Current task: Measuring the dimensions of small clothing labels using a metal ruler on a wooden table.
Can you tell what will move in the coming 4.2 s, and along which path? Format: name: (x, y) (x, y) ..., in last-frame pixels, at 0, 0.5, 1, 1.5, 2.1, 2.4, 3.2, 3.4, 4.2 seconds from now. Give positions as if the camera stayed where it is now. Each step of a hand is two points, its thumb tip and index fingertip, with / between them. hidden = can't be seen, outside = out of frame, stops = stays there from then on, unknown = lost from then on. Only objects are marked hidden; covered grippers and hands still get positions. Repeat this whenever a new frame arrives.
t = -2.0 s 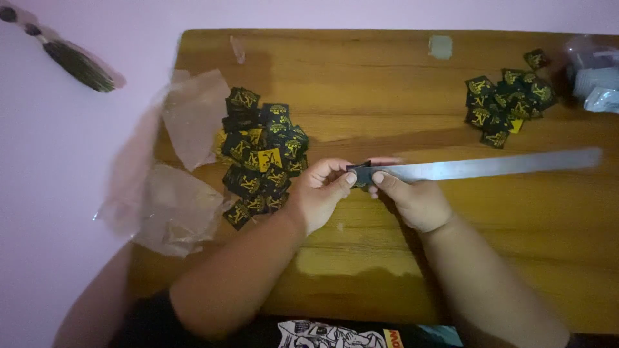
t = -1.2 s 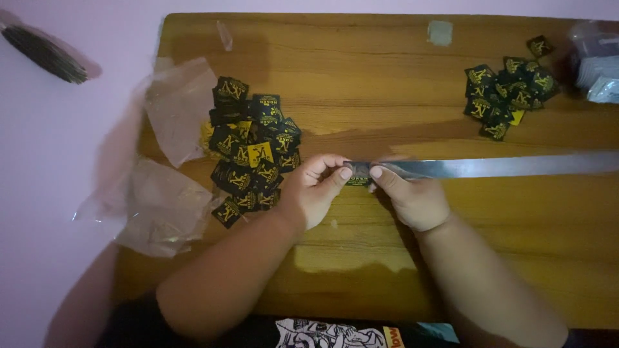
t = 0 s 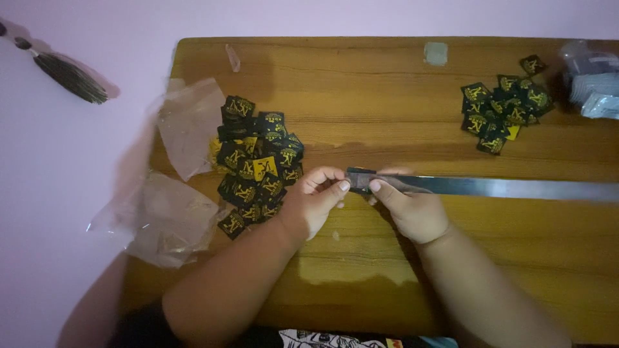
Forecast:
long steel ruler: (488, 187) (481, 187) (482, 190) (480, 188) (479, 190) (478, 186) (479, 192) (478, 191) (473, 189)
black and yellow clothing label: (361, 180) (360, 181) (360, 185) (359, 187) (354, 186) (352, 186) (354, 185) (351, 185) (351, 190)
right hand: (370, 186)/(373, 187) (374, 176)/(371, 199) (374, 182)/(373, 201) (370, 185)/(372, 198) (373, 184)/(366, 189) stops

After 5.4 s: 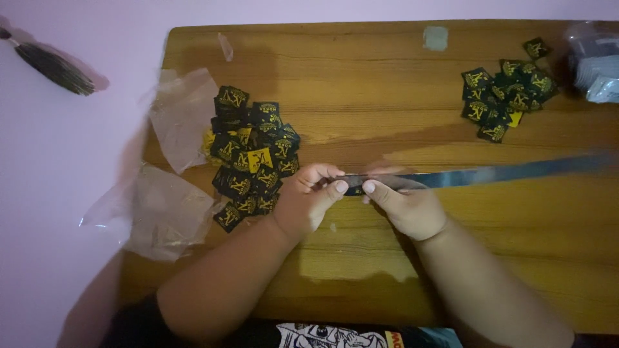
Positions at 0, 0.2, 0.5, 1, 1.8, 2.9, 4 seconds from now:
long steel ruler: (482, 175) (483, 183) (482, 183) (483, 170) (442, 137) (450, 164) (447, 158)
left hand: (343, 184)/(341, 177) (342, 181)/(343, 179) (342, 184)/(340, 176) (343, 180)/(343, 183) (306, 147)/(312, 151) (329, 162)/(328, 181) (295, 154)/(283, 135)
right hand: (366, 183)/(364, 180) (364, 179)/(360, 183) (357, 182)/(357, 185) (359, 184)/(366, 180) (364, 194)/(360, 192) (409, 155)/(400, 158) (401, 153)/(395, 155)

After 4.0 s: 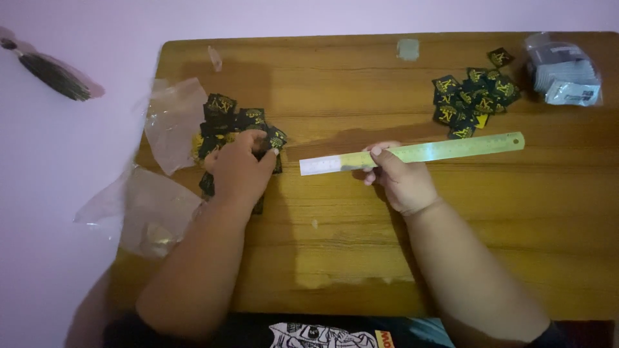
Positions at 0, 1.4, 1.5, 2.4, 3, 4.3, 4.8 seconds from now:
long steel ruler: (414, 154) (426, 163) (440, 174) (446, 171) (441, 167) (433, 161) (428, 157)
black and yellow clothing label: hidden (314, 165) (322, 173) (336, 183) stops
left hand: (274, 151)/(264, 135) (309, 172)/(317, 160) (318, 181)/(325, 169) (322, 179)/(323, 175) (322, 178)/(324, 175) (321, 178)/(326, 174) (323, 183)/(327, 178)
right hand: (373, 150)/(368, 152) (375, 167)/(369, 153) (356, 193)/(354, 165) (348, 174)/(351, 185) (352, 181)/(356, 198) (346, 184)/(346, 180) (348, 184)/(345, 174)

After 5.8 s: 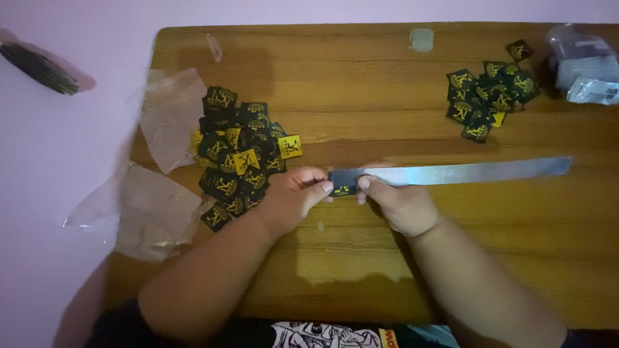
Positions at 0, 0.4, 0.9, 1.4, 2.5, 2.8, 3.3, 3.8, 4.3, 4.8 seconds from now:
long steel ruler: (453, 174) (463, 172) (464, 171) (466, 172) (470, 166) (448, 175) (445, 173) (456, 179) (454, 178) (460, 180)
black and yellow clothing label: (343, 185) (346, 183) (346, 184) (346, 187) (340, 197) (324, 180) (340, 181) (343, 190) stops
left hand: (333, 185)/(331, 186) (334, 184)/(333, 186) (332, 184)/(330, 184) (333, 186)/(331, 189) (331, 184)/(336, 180) (321, 172)/(323, 165) (328, 182)/(327, 171) (329, 183)/(332, 176) stops
right hand: (361, 178)/(360, 185) (362, 180)/(361, 172) (359, 181)/(360, 177) (359, 185)/(361, 176) (350, 191)/(348, 185) (361, 182)/(357, 179) (355, 186)/(348, 179) (358, 185)/(353, 183) (361, 185)/(362, 200) (357, 184)/(359, 202)

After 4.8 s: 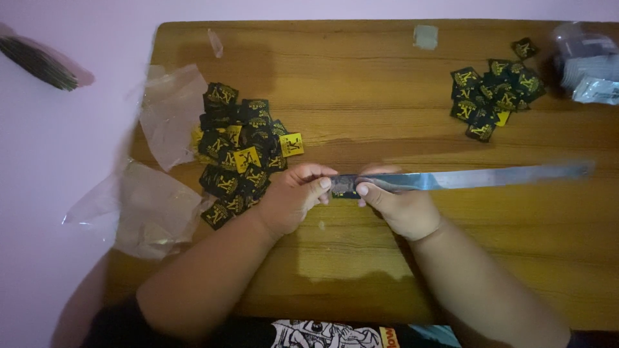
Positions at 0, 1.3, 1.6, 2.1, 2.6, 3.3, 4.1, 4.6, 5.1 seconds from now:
long steel ruler: (463, 179) (478, 171) (460, 176) (477, 182) (469, 183) (479, 188) (452, 178) (529, 167) (509, 171)
black and yellow clothing label: (344, 188) (342, 194) (339, 183) (341, 181) (344, 184) (347, 188) (343, 171) (439, 106) (541, 95)
left hand: (328, 181)/(332, 173) (331, 186)/(338, 184) (325, 178)/(331, 174) (333, 186)/(336, 180) (334, 183)/(339, 182) (333, 184)/(336, 184) (329, 180)/(333, 179) (336, 198)/(339, 198) (307, 165)/(293, 141)
right hand: (358, 182)/(361, 200) (352, 194)/(348, 180) (362, 182)/(355, 167) (358, 184)/(350, 172) (354, 183)/(353, 185) (360, 182)/(359, 188) (365, 182)/(359, 191) (467, 130)/(463, 141) (400, 152)/(391, 140)

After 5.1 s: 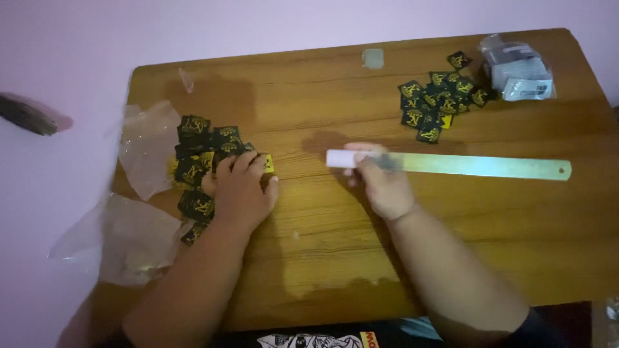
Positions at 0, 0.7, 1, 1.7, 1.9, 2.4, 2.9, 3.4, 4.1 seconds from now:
long steel ruler: (448, 164) (422, 157) (418, 163) (433, 164) (416, 164) (433, 162) (425, 162) (429, 162) (425, 159)
black and yellow clothing label: (265, 163) (270, 170) (261, 168) (319, 174) (323, 176) (322, 172) (322, 176) (324, 179) (324, 168)
left hand: (274, 179)/(261, 159) (264, 160)/(264, 160) (242, 164)/(253, 159) (311, 178)/(317, 163) (310, 175)/(316, 165) (312, 176)/(318, 167) (317, 175)/(321, 166) (315, 180)/(319, 174) (314, 175)/(316, 168)
right hand: (355, 158)/(347, 149) (344, 173)/(336, 163) (348, 166)/(348, 162) (332, 173)/(336, 173) (333, 168)/(336, 176) (335, 172)/(338, 176) (338, 181)/(340, 183) (337, 177)/(337, 178) (342, 174)/(342, 174)

